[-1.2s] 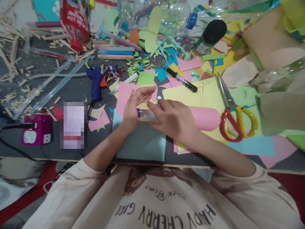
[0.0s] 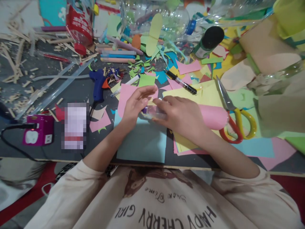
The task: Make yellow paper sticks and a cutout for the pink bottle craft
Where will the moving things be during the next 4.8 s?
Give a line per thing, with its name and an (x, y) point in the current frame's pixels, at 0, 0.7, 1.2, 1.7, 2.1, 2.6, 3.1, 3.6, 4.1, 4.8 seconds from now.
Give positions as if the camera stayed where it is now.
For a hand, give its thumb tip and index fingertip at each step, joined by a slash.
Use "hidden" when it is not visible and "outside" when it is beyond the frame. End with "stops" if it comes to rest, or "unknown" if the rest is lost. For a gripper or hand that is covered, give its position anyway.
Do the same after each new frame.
plastic bottle wrapped in pink paper: (187, 115) (207, 102) (232, 77) (218, 60) stops
yellow paper strip: hidden (151, 106) (169, 90) (173, 86) (172, 90) (173, 89) (167, 96) (157, 111) (166, 106) (159, 116)
left hand: (148, 99)/(155, 89) (149, 98)/(147, 95) (155, 108)/(160, 104) (154, 112)/(161, 111) (157, 114)/(164, 109) (158, 114)/(165, 112) (144, 100)/(148, 114) (159, 110)/(156, 96) (150, 98)/(148, 93) (155, 120)/(157, 118)
right hand: (155, 116)/(155, 102) (169, 107)/(171, 89) (187, 87)/(195, 67) (161, 96)/(158, 100) (151, 109)/(150, 115) (185, 72)/(182, 82) (178, 86)/(179, 89) (162, 98)/(168, 98) (165, 100)/(172, 102) (161, 108)/(168, 112)

